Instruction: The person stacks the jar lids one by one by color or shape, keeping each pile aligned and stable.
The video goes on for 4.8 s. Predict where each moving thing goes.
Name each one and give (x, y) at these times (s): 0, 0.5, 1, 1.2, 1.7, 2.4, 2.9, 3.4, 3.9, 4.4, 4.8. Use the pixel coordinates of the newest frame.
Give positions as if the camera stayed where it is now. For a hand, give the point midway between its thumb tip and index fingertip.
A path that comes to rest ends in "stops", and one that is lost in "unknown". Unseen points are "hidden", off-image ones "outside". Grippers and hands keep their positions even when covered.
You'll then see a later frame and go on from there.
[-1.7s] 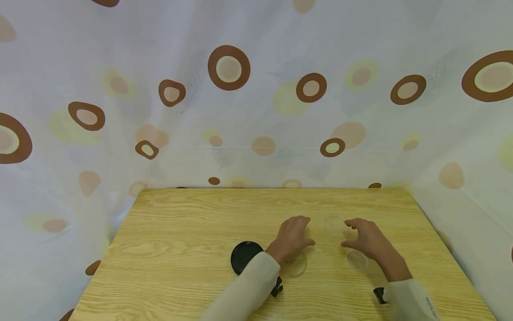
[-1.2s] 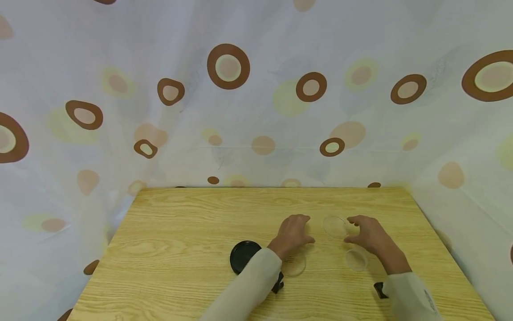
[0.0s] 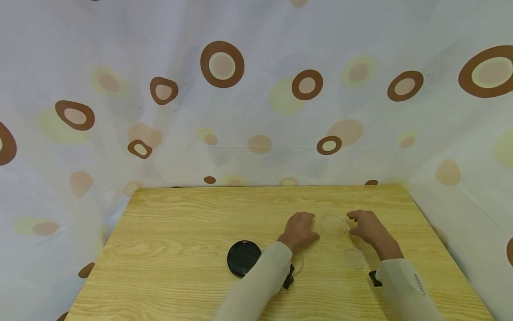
medium clear plastic lid: (333, 225) (333, 225) (333, 225) (333, 225) (333, 224) (332, 225) (333, 226) (332, 226) (327, 227) (321, 229) (314, 232)
left hand: (321, 223) (325, 222) (328, 222) (328, 222) (327, 223) (327, 222) (327, 222) (328, 222) (323, 224) (317, 224) (310, 227)
right hand: (350, 222) (349, 222) (346, 226) (346, 226) (343, 224) (343, 224) (343, 223) (344, 223) (339, 224) (334, 226) (327, 229)

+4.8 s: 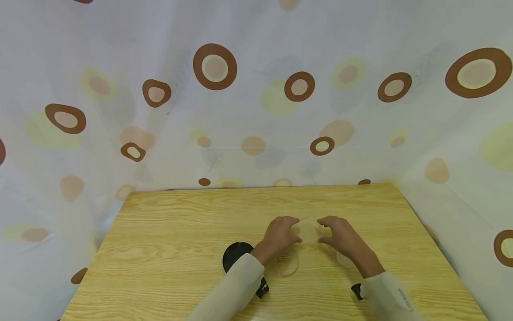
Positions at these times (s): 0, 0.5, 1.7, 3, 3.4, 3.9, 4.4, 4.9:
medium clear plastic lid: (309, 232) (300, 236) (288, 251) (283, 257) stops
left hand: (304, 227) (297, 232) (285, 246) (279, 261) (279, 258) (285, 250) (294, 247) (300, 245)
right hand: (321, 228) (314, 233) (302, 246) (297, 254) (300, 253) (308, 253) (315, 252) (327, 249)

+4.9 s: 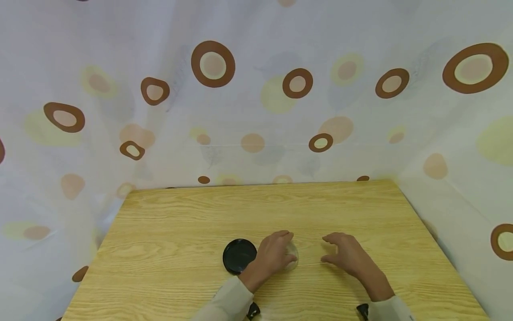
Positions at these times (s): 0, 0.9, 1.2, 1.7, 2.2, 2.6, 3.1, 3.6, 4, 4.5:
left hand: (299, 242) (316, 240) (318, 239) (328, 240) (332, 240) (337, 242) (338, 244) (343, 247) (345, 249) (345, 253)
right hand: (326, 245) (341, 241) (344, 242) (353, 243) (357, 244) (362, 245) (363, 246) (361, 249) (359, 249) (356, 250)

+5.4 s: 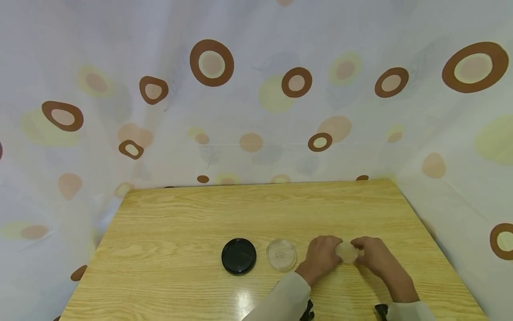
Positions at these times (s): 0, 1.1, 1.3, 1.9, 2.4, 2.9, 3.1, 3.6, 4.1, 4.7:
small translucent plastic lid: (347, 252) (338, 249) (337, 250) (324, 249) (314, 250) (308, 248) (306, 248) (296, 248) (288, 250) (282, 251)
left hand: (344, 250) (337, 243) (335, 244) (323, 244) (314, 245) (307, 243) (305, 243) (296, 244) (289, 245) (281, 248)
right hand: (355, 250) (347, 245) (345, 247) (333, 248) (323, 247) (318, 246) (315, 246) (306, 246) (299, 248) (293, 250)

